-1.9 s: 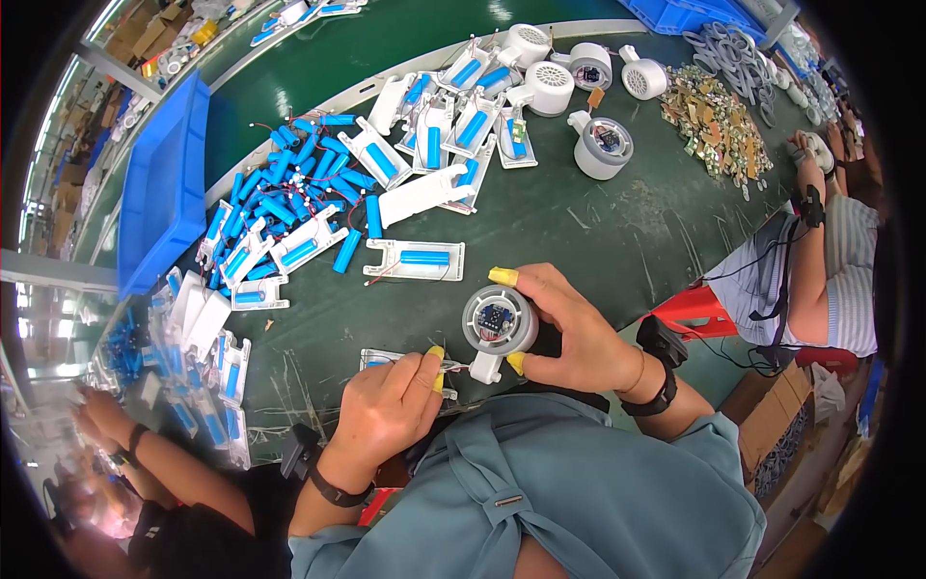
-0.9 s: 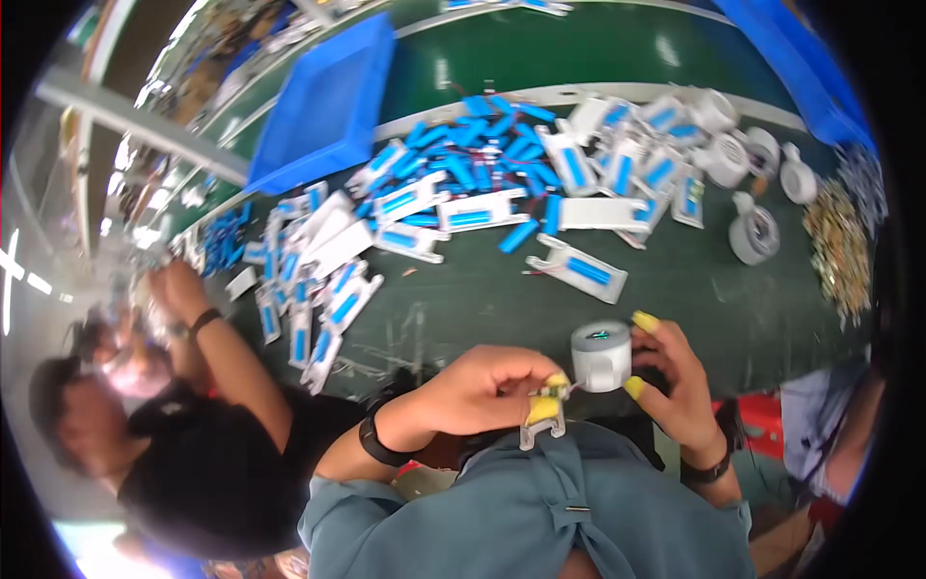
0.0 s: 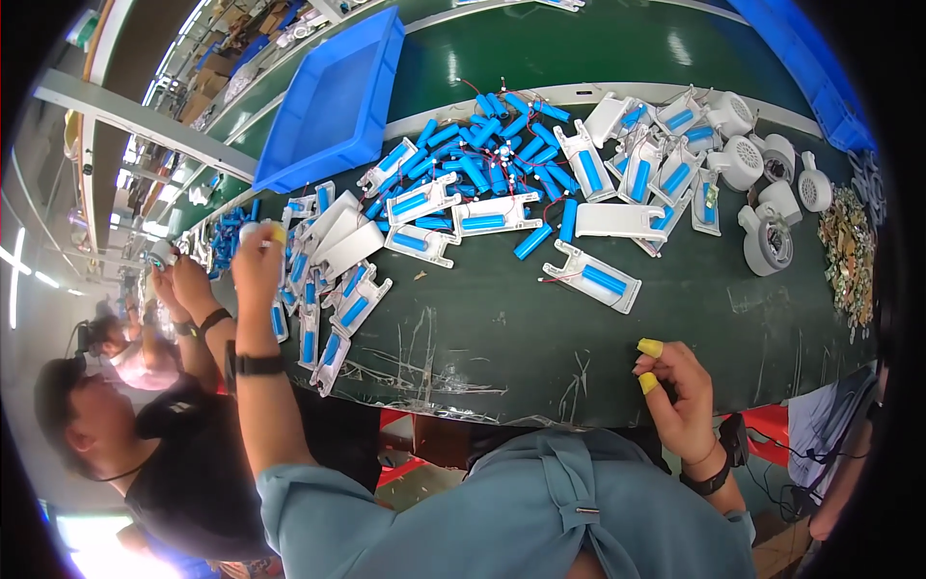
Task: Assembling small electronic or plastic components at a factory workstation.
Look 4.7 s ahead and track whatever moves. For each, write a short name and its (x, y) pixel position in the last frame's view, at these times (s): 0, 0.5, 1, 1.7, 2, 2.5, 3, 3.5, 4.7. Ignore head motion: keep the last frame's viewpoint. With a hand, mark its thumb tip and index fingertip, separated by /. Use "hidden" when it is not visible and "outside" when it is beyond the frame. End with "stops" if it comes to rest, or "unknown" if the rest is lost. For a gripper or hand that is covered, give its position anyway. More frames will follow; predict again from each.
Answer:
white round fan head: (778, 203) (778, 203) (780, 201) (795, 244) (662, 313) (619, 327) (614, 324) (628, 329) (624, 325)
white handle shell with blue battery: hidden hidden (421, 328) (477, 356) (494, 370) (543, 424) (537, 424) (546, 425) (537, 407)
left hand: (268, 244)/(266, 231) (324, 270)/(326, 258) (394, 320)/(400, 311) (469, 345)/(477, 332) (488, 361)/(497, 346) (545, 399)/(559, 378) (539, 397)/(552, 379) (543, 391)/(551, 377) (545, 380)/(548, 355)
right hand: (651, 382)/(645, 347) (706, 348)/(700, 322) (765, 219)/(772, 230) (847, 250)/(823, 229) (673, 356)/(657, 358) (586, 399)/(570, 399) (577, 398)/(567, 396) (577, 389)/(571, 379) (616, 367)/(663, 308)

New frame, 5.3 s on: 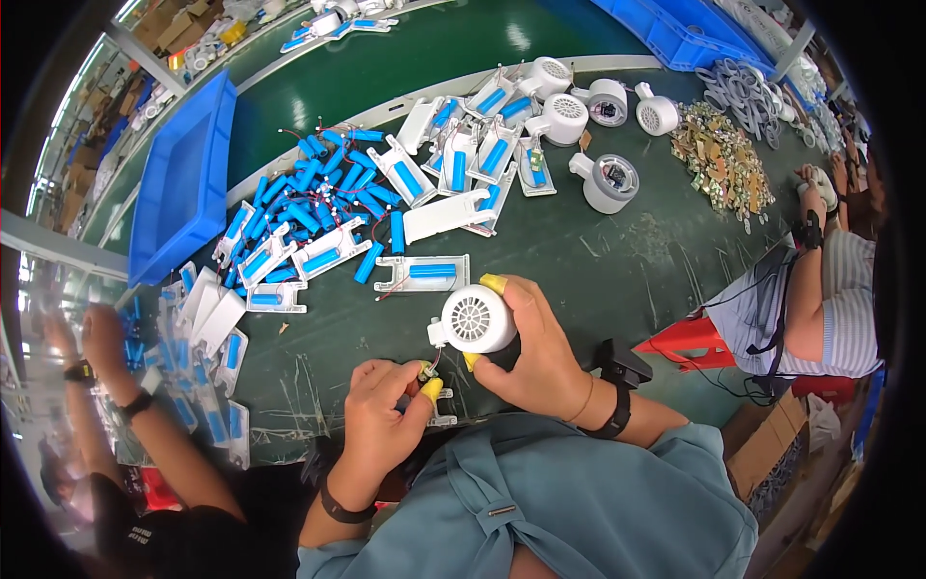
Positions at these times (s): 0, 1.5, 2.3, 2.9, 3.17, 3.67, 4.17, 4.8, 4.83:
white round fan head: (477, 320) (188, 310) (138, 343) hidden hidden hidden hidden hidden hidden
white handle shell with blue battery: (421, 402) (166, 378) hidden hidden hidden hidden hidden hidden hidden
white round fan head: hidden hidden (612, 141) (612, 141) (612, 141) (612, 141) (622, 149) (621, 259) (607, 263)
white handle shell with blue battery: hidden hidden hidden (379, 337) (379, 337) (379, 337) (382, 368) (388, 361) (388, 363)
left hand: (425, 393)/(426, 370) (125, 346)/(142, 336) (227, 417)/(202, 393) (338, 324)/(317, 292) (333, 341)/(337, 312) (366, 381)/(380, 364) (380, 399)/(390, 381) (392, 392)/(393, 375) (392, 393)/(393, 376)
right hand: (482, 353)/(495, 281) (463, 368)/(453, 326) (468, 363)/(454, 337) (477, 379)/(463, 355) (552, 345)/(540, 323) (640, 220)/(651, 197) (665, 199)/(644, 194) (637, 279)/(626, 248) (615, 297)/(607, 267)

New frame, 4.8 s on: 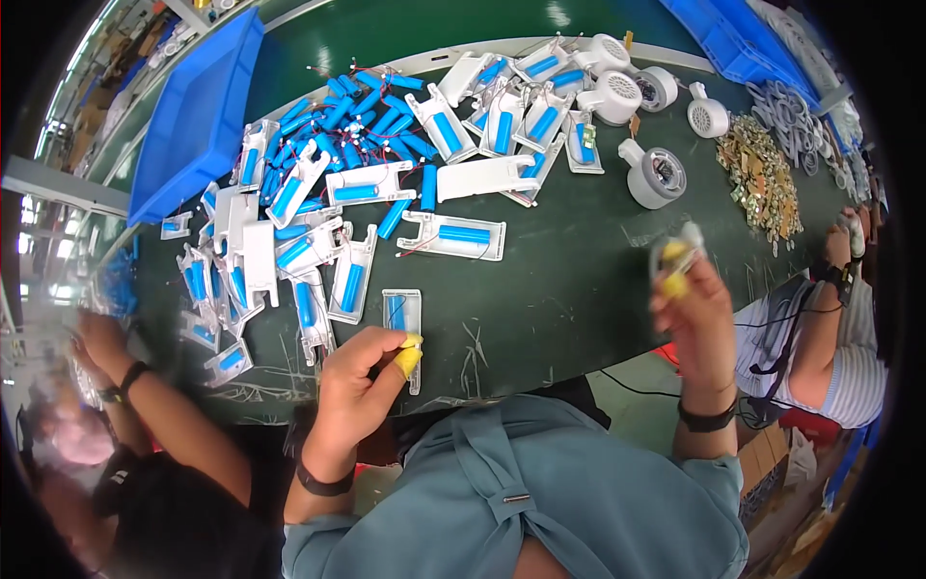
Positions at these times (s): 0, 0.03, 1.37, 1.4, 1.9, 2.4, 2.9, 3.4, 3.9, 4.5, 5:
white round fan head: (673, 261) (660, 262) (554, 283) (554, 284) (552, 286) (552, 285) (553, 284) (547, 291) (542, 294) (553, 324) (551, 327)
white handle shell with blue battery: (402, 327) (402, 329) (428, 339) (428, 339) (422, 332) (417, 337) (410, 353) (461, 379) (450, 365) (437, 348) (436, 347)
left hand: (403, 361)/(407, 343) (403, 362)/(407, 344) (468, 376)/(483, 360) (468, 377)/(484, 360) (474, 375)/(477, 358) (477, 375)/(483, 357) (472, 379)/(486, 363) (483, 389)/(487, 348) (461, 366)/(473, 339) (468, 382)/(489, 355) (466, 381)/(488, 356)
right hand: (675, 282)/(669, 248) (652, 296)/(646, 263) (510, 375)/(504, 379) (510, 376)/(505, 380) (510, 367)/(505, 361) (510, 365)/(505, 356) (508, 369)/(508, 351) (537, 389)/(530, 363) (550, 336)/(553, 257) (560, 361)/(564, 282) (558, 361)/(562, 286)

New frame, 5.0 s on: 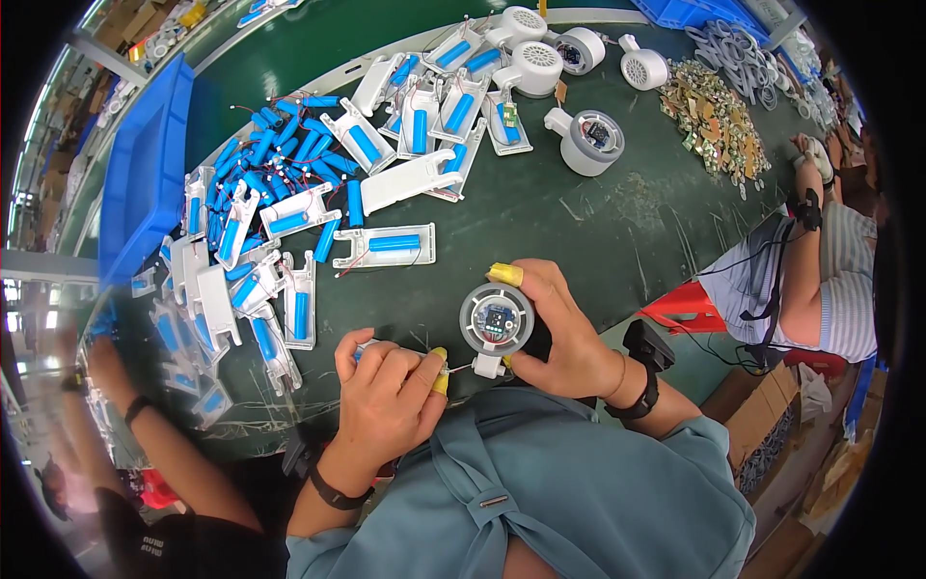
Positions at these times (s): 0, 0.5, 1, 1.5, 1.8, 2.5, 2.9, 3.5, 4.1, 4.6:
white round fan head: (496, 318) (493, 322) (466, 334) (134, 334) (132, 334) (127, 333) (127, 333) hidden hidden hidden
white handle shell with blue battery: (394, 356) (388, 355) (410, 412) (131, 388) (142, 363) hidden hidden hidden hidden hidden
white round fan head: (592, 142) (592, 142) (592, 142) (592, 142) (592, 142) (592, 142) (584, 139) (560, 149) (562, 147) (465, 249)
white handle shell with blue battery: (211, 404) (211, 404) (211, 404) (211, 404) (211, 404) (228, 409) (290, 414) (342, 401) (374, 375) (400, 374)
left hand: (427, 385)/(441, 358) (425, 387)/(433, 360) (412, 417)/(423, 394) (121, 373)/(123, 362) (125, 365)/(119, 358) (215, 439)/(211, 428) (282, 435)/(283, 423) (334, 394)/(348, 380) (353, 367)/(364, 353) (386, 379)/(391, 355)
right hand: (516, 350)/(500, 275) (506, 349)/(491, 274) (485, 373)/(469, 283) (494, 354)/(463, 292) (494, 355)/(458, 302) (587, 266)/(586, 226) (551, 156)/(562, 118) (582, 258)/(589, 227) (584, 223)/(569, 224) (469, 358)/(451, 352)

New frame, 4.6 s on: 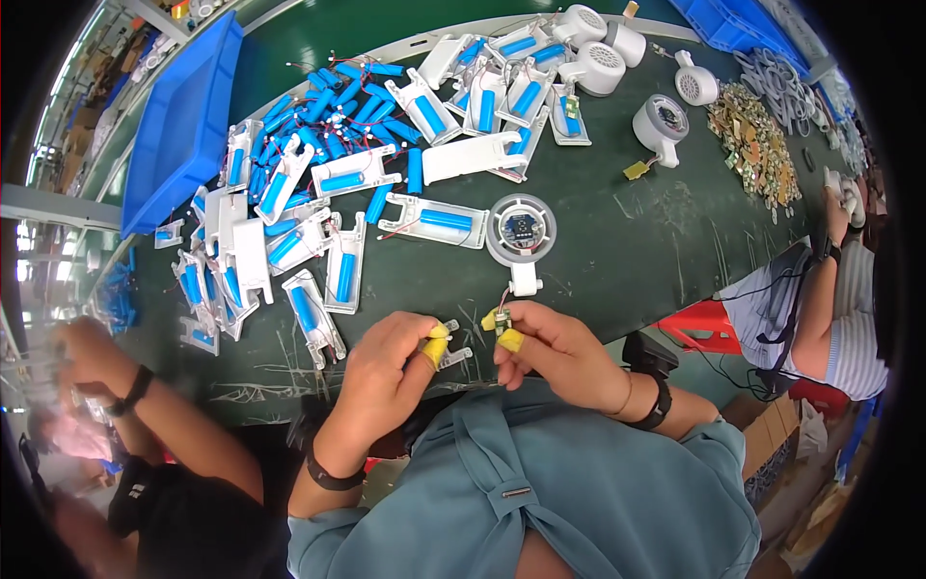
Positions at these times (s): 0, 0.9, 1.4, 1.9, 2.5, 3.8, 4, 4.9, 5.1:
white round fan head: (521, 230) (520, 246) (525, 233) (520, 236) (512, 236) (504, 256) (502, 259) (283, 305) (144, 303)
white handle shell with blue battery: (440, 349) (471, 373) (405, 345) (409, 353) (453, 360) (439, 347) (448, 355) (277, 372) (147, 348)
left hand: (424, 352)/(434, 327) (458, 348)/(471, 332) (475, 347)/(483, 322) (480, 356)/(489, 332) (483, 351)/(488, 314) (461, 354)/(468, 318) (477, 363)/(482, 330) (165, 374)/(193, 330) (95, 345)/(105, 327)
right hand: (513, 338)/(494, 331) (506, 354)/(496, 354) (511, 339)/(504, 328) (511, 339)/(507, 329) (503, 352)/(501, 321) (545, 314)/(552, 231) (526, 321)/(542, 226) (498, 339)/(491, 276) (515, 327)/(501, 280)

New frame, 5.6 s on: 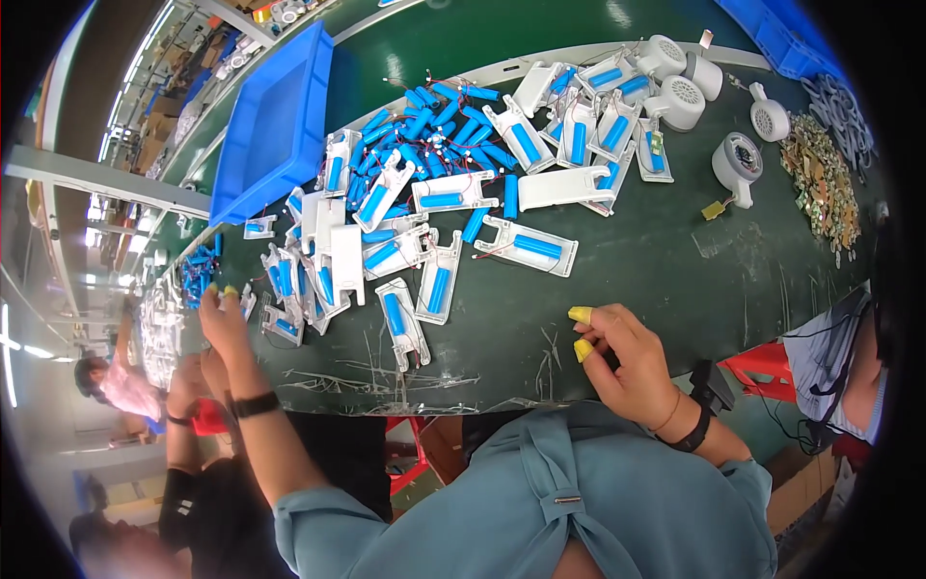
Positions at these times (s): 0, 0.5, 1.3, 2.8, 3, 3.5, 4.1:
white round fan head: (736, 161) (736, 161) (716, 160) (651, 276) (653, 270) (646, 281) (646, 282)
white handle shell with blue battery: (530, 248) (534, 252) (504, 333) (569, 356) (574, 350) (569, 335) (569, 342)
left hand: (229, 291)/(218, 289) (525, 305)/(526, 252) (485, 314)/(485, 285) (557, 363)/(571, 349) (563, 360)/(576, 343) (567, 366)/(576, 346) (568, 379)/(583, 362)
right hand: (594, 349)/(582, 316) (605, 354)/(597, 317) (727, 195)/(723, 204) (602, 361)/(586, 367) (605, 359)/(590, 368) (599, 368)/(589, 374) (600, 369)/(589, 366)

